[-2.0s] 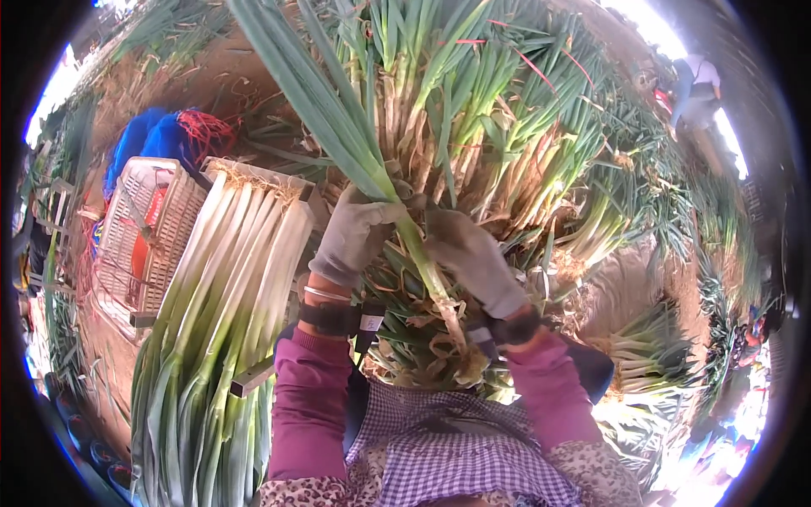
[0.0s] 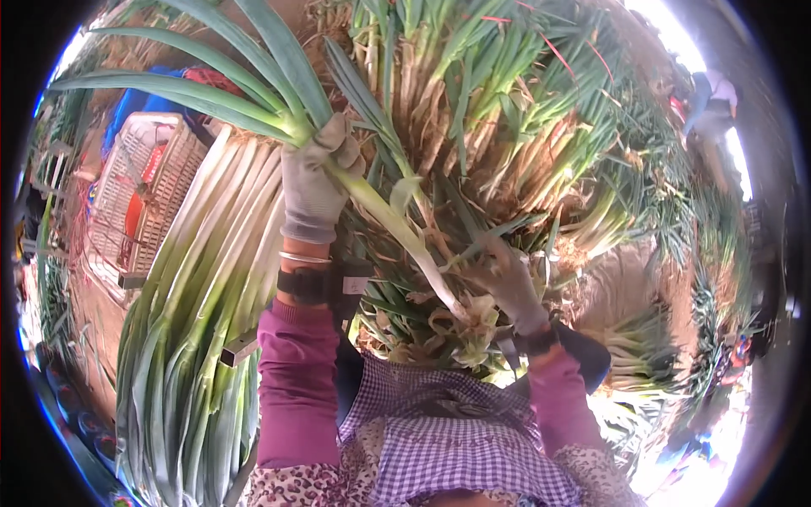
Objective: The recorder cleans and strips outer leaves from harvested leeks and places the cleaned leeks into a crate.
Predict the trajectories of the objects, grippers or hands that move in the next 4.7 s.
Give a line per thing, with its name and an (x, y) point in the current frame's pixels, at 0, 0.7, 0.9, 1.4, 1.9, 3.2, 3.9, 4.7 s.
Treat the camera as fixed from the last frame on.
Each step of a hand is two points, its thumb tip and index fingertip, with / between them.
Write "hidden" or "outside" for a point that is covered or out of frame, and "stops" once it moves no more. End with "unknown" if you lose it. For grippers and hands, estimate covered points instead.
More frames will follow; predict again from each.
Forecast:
long slender leek: (342, 175) (399, 172) (386, 166) (382, 127) (375, 144) (351, 124) (379, 151) (370, 147)
thick leek with green leaves: (403, 165) (403, 165) (403, 165) (403, 165) (403, 165) (403, 165) (481, 164) (419, 153)
left hand: (340, 120)/(337, 120) (395, 114)/(407, 114) (383, 99)/(389, 108) (403, 97)/(399, 100) (395, 123)/(390, 131) (388, 123)/(383, 131) (408, 140)/(403, 137) (399, 126)/(397, 134)
right hand: (464, 279)/(470, 247) (444, 206)/(444, 196) (496, 294)/(494, 289) (439, 291)/(434, 287) (513, 349)/(504, 345) (487, 265)/(486, 256) (488, 277)/(479, 279) (492, 311)/(504, 308)

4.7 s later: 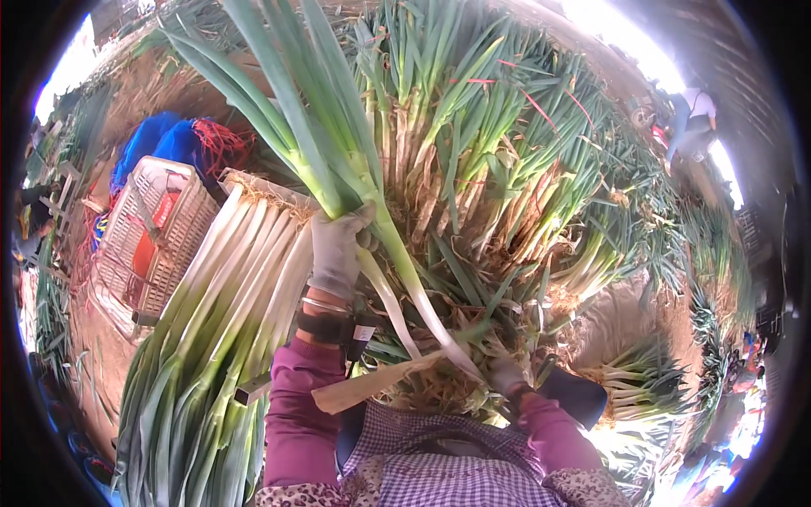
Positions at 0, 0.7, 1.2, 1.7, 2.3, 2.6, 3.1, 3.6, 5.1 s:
long slender leek: (342, 226) (385, 229) (362, 240) (361, 232) (367, 237) (370, 238) (372, 237) (343, 236) (414, 264)
thick leek with green leaves: (384, 228) (422, 231) (389, 229) (392, 228) (396, 232) (398, 237) (399, 239) (374, 231) (418, 237)
left hand: (365, 206)/(364, 213) (409, 207)/(408, 200) (379, 218)/(381, 203) (383, 205)/(383, 211) (395, 207)/(394, 214) (395, 209)/(394, 218) (401, 216)/(402, 214) (376, 207)/(375, 210) (429, 221)/(427, 230)
right hand: (472, 358)/(483, 354) (418, 252)/(424, 228) (461, 310)/(468, 304) (459, 293)/(464, 280) (421, 274)/(428, 267) (434, 271)/(433, 267) (435, 270)/(427, 272) (462, 346)/(474, 345) (497, 345)/(485, 347)

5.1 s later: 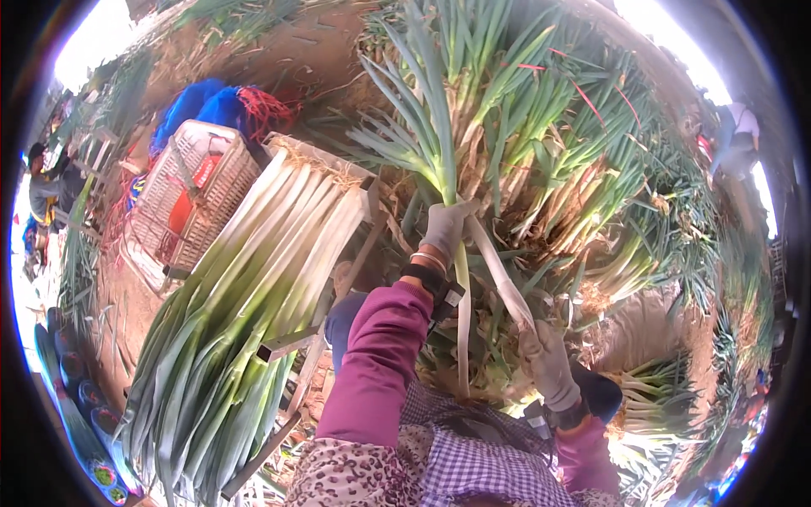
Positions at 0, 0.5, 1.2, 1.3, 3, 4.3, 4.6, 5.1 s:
long slender leek: (456, 241) (445, 239) (486, 210) (498, 214) (246, 252) (256, 239) (252, 240) (248, 256)
thick leek with green leaves: (464, 213) (442, 201) (490, 187) (503, 191) (271, 280) (296, 294) (298, 295) (285, 304)
left hand: (475, 200)/(473, 209) (460, 193)/(455, 199) (497, 201)/(505, 184) (511, 211)/(519, 189) (235, 328)/(226, 312) (242, 339)/(232, 319) (231, 307)/(221, 283) (237, 357)/(238, 348)
right hand: (527, 332)/(515, 333) (579, 387)/(578, 377) (552, 349)/(551, 323) (546, 341)/(541, 312) (302, 245)/(288, 226) (328, 237)/(327, 238) (328, 235)/(329, 235) (336, 241)/(329, 234)

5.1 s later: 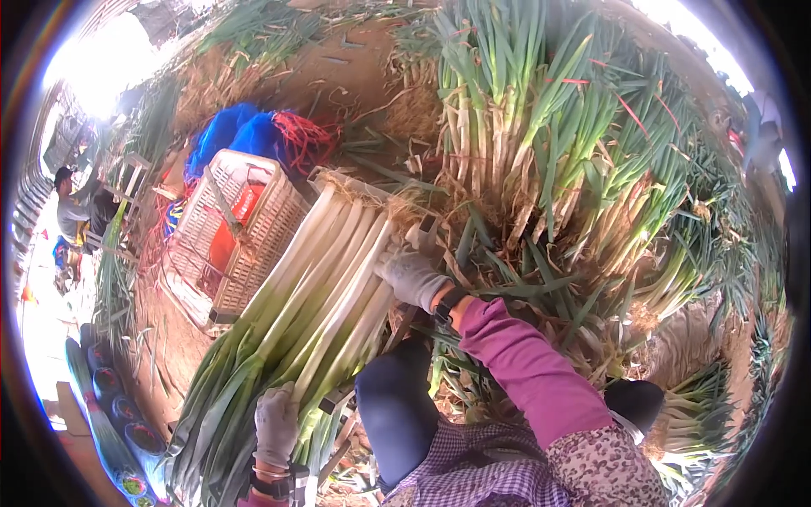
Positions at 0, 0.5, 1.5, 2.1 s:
bunch of unpeeled leeks: (507, 120) (507, 120) (507, 117) (529, 122)
left hand: (294, 399)/(294, 389) (300, 390)/(300, 374) (505, 321)/(506, 293) (513, 316)/(516, 296)
right hand: (393, 278)/(384, 270) (381, 279)/(370, 263) (473, 200)/(491, 196) (494, 238)/(487, 227)

